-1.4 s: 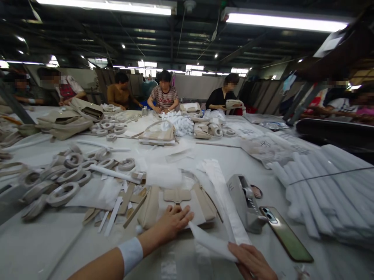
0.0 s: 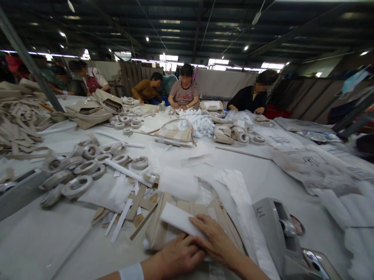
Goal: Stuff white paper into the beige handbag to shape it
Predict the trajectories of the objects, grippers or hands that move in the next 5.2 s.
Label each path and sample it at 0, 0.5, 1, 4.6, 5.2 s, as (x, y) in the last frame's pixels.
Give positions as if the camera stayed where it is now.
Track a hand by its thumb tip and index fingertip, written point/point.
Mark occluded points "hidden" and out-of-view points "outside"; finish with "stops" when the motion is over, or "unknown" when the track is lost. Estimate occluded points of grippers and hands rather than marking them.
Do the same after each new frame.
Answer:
folded white foam pad: (184, 222) (182, 228) (187, 232) (192, 225) (193, 233)
thin white foam sheet: (178, 183) (178, 183) (178, 183) (165, 142) (158, 157)
left hand: (200, 257)/(203, 252) (197, 267)/(197, 267) (198, 270)/(202, 236) (195, 234)/(200, 225) (198, 260)/(203, 231)
right hand: (194, 239)/(190, 219) (198, 245)/(190, 227) (195, 250)/(189, 232) (188, 155)/(191, 155) (208, 194)/(211, 193)

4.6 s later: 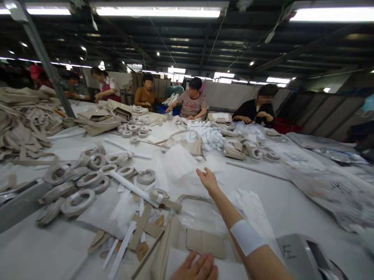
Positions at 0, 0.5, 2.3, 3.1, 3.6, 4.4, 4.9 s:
folded white foam pad: (205, 268) outside (204, 276) outside outside outside outside
thin white foam sheet: (179, 163) (163, 182) stops
clear plastic strip: hidden (220, 221) hidden outside outside outside outside
left hand: outside/(215, 269) outside/(220, 279) outside outside outside outside outside
right hand: (199, 174)/(201, 173) (221, 223)/(224, 221) unknown

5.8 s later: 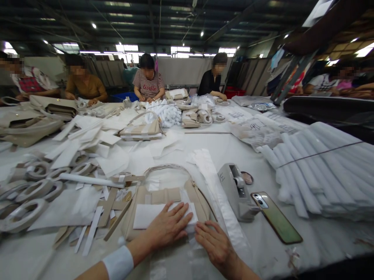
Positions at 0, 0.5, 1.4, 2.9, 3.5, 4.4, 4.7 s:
clear plastic strip: (193, 233) (195, 237) (190, 228) (195, 242) (198, 249) (189, 209) (188, 199)
left hand: (186, 232)/(192, 215) (185, 232)/(195, 223) (186, 230)/(193, 212) (188, 228)/(193, 214) (188, 227)/(193, 214) (192, 228)/(190, 217) (187, 214)/(189, 218)
right hand: (205, 238)/(195, 238) (206, 242)/(196, 240) (195, 212)/(189, 200) (211, 253)/(195, 240) (208, 251)/(197, 249) (193, 208)/(187, 210) (191, 199)/(191, 208)

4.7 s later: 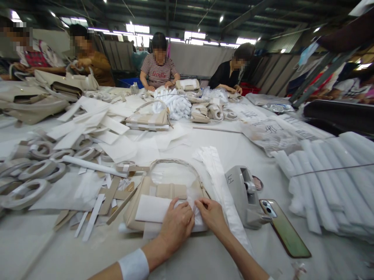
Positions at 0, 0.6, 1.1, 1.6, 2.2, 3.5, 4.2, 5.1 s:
piece of clear tape: hidden hidden hidden hidden hidden (263, 207) (272, 231) (193, 187)
left hand: (192, 214)/(194, 219) (202, 240)/(201, 208) (199, 232)/(197, 209) (199, 230)/(198, 208) (197, 224)/(196, 209) (194, 228)/(197, 214) (193, 227)/(198, 214) (196, 222)/(197, 211)
right hand: (197, 200)/(197, 208) (197, 202)/(196, 207) (195, 205)/(187, 197) (196, 204)/(186, 196) (198, 208)/(187, 199) (266, 212)/(264, 216) (270, 235)/(268, 242) (197, 191)/(200, 195)

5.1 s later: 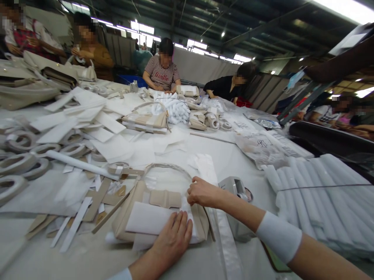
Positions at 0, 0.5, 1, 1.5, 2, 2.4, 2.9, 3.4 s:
piece of clear tape: (188, 195) (182, 203) (185, 191) (184, 204) hidden hidden hidden hidden
left hand: (188, 233)/(190, 221) (188, 232)/(190, 219) (188, 232)/(191, 219) (188, 232)/(191, 219) (195, 245)/(192, 213) (157, 229)/(158, 207) (148, 225)/(151, 211) (149, 238)/(150, 214)
right hand: (192, 200)/(194, 204) (182, 199)/(186, 201) (183, 186)/(186, 188) (182, 199)/(181, 199) (189, 205)/(186, 192) (169, 223)/(162, 209) (162, 225)/(153, 212) (163, 198)/(160, 198)

